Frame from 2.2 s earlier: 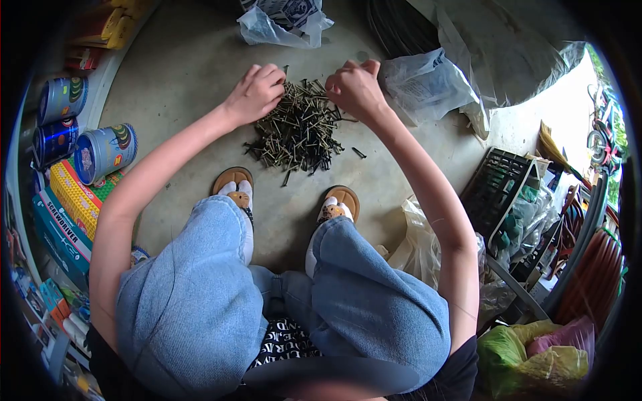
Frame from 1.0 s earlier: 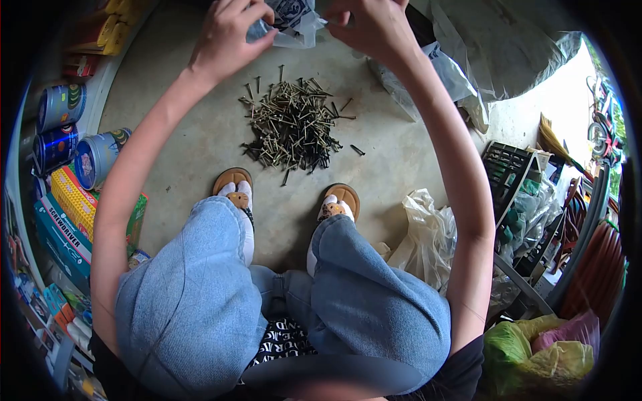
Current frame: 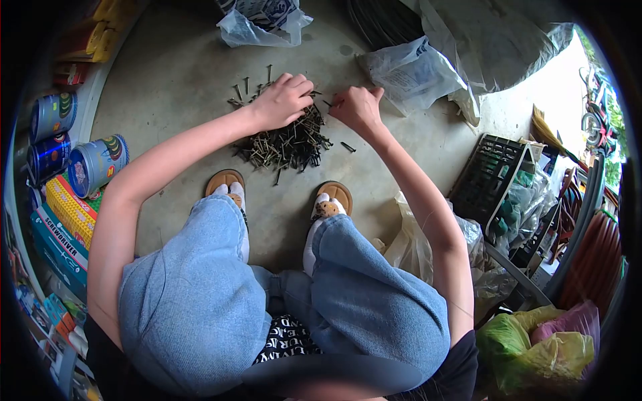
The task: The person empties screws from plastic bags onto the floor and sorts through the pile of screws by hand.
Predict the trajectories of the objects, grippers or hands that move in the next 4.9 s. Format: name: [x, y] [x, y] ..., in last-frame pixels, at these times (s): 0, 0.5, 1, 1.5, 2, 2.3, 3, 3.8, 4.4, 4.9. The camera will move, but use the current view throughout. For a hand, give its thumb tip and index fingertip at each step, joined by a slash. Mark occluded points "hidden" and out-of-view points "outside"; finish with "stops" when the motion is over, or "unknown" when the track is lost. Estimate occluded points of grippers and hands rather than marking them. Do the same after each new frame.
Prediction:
left hand: [300, 111]/[304, 105] [289, 116]/[286, 109] [275, 108]/[271, 105] [264, 38]/[264, 28] [272, 115]/[266, 111] [270, 106]/[266, 103] [240, 11]/outside [262, 118]/[260, 114] [257, 83]/[255, 80] [254, 37]/[252, 28]
right hand: [337, 111]/[339, 110] [334, 85]/[335, 84] [306, 7]/[307, 7] [329, 106]/[331, 108] [323, 120]/[326, 119] [320, 120]/[323, 120] outside [310, 104]/[318, 108] [307, 93]/[310, 92] [320, 28]/[327, 29]

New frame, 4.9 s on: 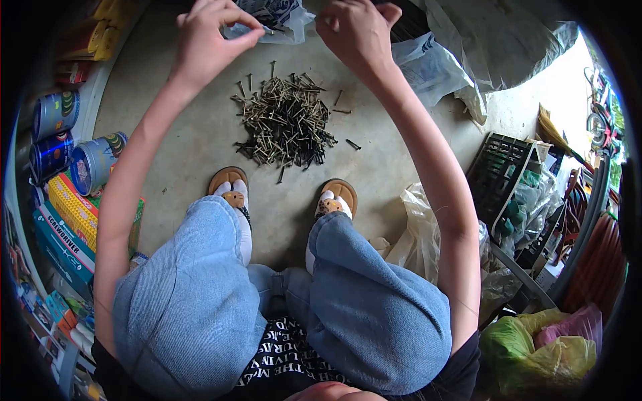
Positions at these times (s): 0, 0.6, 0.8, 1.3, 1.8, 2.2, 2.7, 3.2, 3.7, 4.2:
left hand: [255, 32]/[253, 23] [271, 116]/[269, 114] [272, 116]/[268, 115] [272, 21]/[268, 11] [279, 90]/[276, 86] [289, 116]/[286, 113] [288, 111]/[286, 109] [272, 46]/[269, 40] [275, 13]/[271, 7] [306, 83]/[303, 77]
right hand: [324, 23]/[330, 24] [331, 102]/[334, 103] [330, 101]/[334, 98] outside [332, 96]/[342, 95] [329, 109]/[340, 108] [326, 117]/[334, 115] [387, 63]/[388, 61] [438, 37]/[444, 39] [300, 103]/[306, 91]

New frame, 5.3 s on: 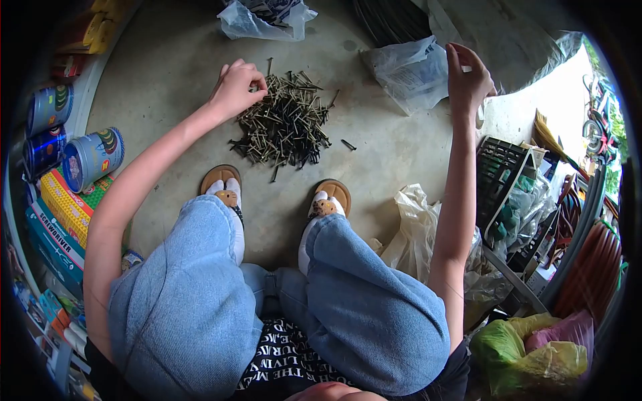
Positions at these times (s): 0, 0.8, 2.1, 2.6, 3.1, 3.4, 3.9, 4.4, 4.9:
left hand: [261, 91]/[259, 90] [244, 101]/[243, 94] [241, 100]/[241, 96] [241, 98]/[240, 97] [262, 93]/[258, 85] [271, 99]/[265, 92] [260, 98]/[256, 93] [246, 102]/[247, 96] [244, 102]/[244, 98]
right hand: [448, 46]/[451, 45] [381, 138]/[383, 134] [415, 77]/[431, 52] [339, 106]/[339, 103] [429, 60]/[428, 57] [422, 59]/[410, 38] [444, 58]/[429, 27] [338, 111]/[335, 109] [327, 117]/[327, 113]

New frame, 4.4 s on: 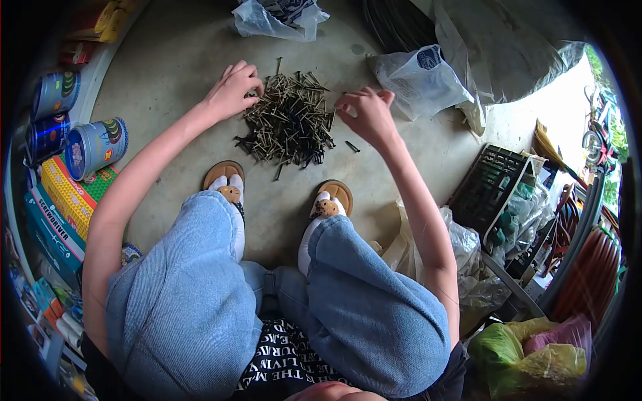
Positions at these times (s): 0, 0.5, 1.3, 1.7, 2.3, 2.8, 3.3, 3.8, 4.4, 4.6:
brass screw: [342, 99] [342, 99] [342, 99] [342, 99] [342, 99] [342, 99] [339, 84] [335, 66] hidden hidden
brass screw: hidden hidden [276, 82] [294, 25] [326, 72] hidden hidden hidden hidden hidden
left hand: [254, 99]/[255, 93] [252, 99]/[252, 95] [271, 81]/[270, 77] [284, 26]/[282, 18] [316, 68]/[316, 61] [278, 93]/[279, 83] [247, 105]/[247, 99] [251, 104]/[247, 99] [250, 111]/[243, 110] [248, 110]/[243, 109]
right hand: [344, 112]/[342, 110] [334, 118]/[334, 114] [349, 92]/[352, 92] [453, 58]/[454, 57] [336, 84]/[342, 72] [436, 58]/[444, 49] [336, 118]/[339, 112] [338, 70]/[341, 62] [452, 50]/[458, 46] [423, 70]/[426, 64]

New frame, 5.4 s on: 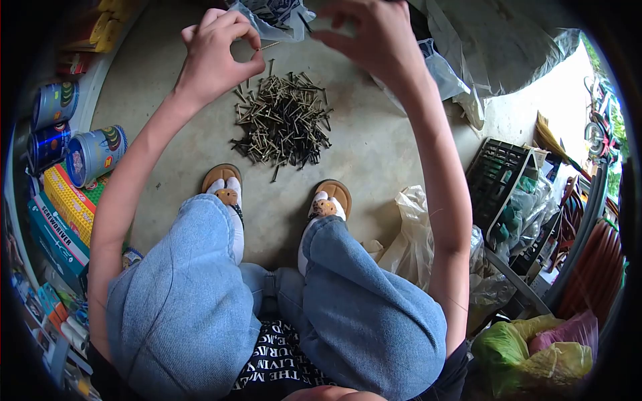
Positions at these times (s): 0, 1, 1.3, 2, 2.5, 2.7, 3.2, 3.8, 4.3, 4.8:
translucent plastic bag with blue logo: [437, 74] [437, 74] [400, 76] [406, 72] stops
left hand: [252, 55]/[249, 45] [232, 69]/[222, 66] [231, 68]/[220, 68] [270, 92]/[264, 88] [299, 105]/[296, 100] [293, 115]/[290, 111] [297, 97]/[297, 83] [255, 87]/[254, 83] [268, 144]/[286, 122] [263, 127]/[263, 124]
right hand: [328, 42]/[332, 29] [416, 57]/[422, 53] [429, 55]/[435, 49] [324, 118]/[325, 111] [331, 20]/[337, 9] [315, 26]/[324, 11] [353, 76]/[356, 72] [435, 51]/[433, 45] [307, 136]/[313, 105] [311, 134]/[312, 122]

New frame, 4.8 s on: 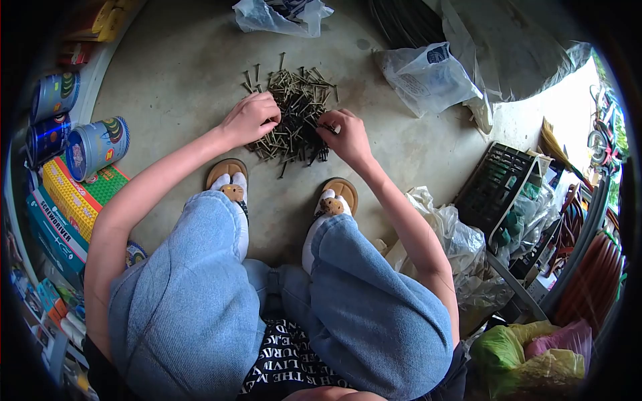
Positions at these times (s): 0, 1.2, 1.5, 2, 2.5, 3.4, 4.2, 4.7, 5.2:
left hand: [273, 123]/[272, 119] [273, 117]/[275, 111] [282, 104]/[284, 101] [292, 99]/[298, 101] [277, 102]/[277, 100] [279, 92]/[284, 84] [278, 100]/[280, 93] [293, 109]/[302, 95] [292, 114]/[307, 99]
right hand: [320, 132]/[323, 119] [327, 117]/[334, 115] [324, 118]/[332, 114] [328, 114]/[326, 103] [322, 121]/[321, 114] [327, 118]/[326, 114] [316, 128]/[324, 121] [328, 110]/[325, 109] [325, 108]/[322, 107]

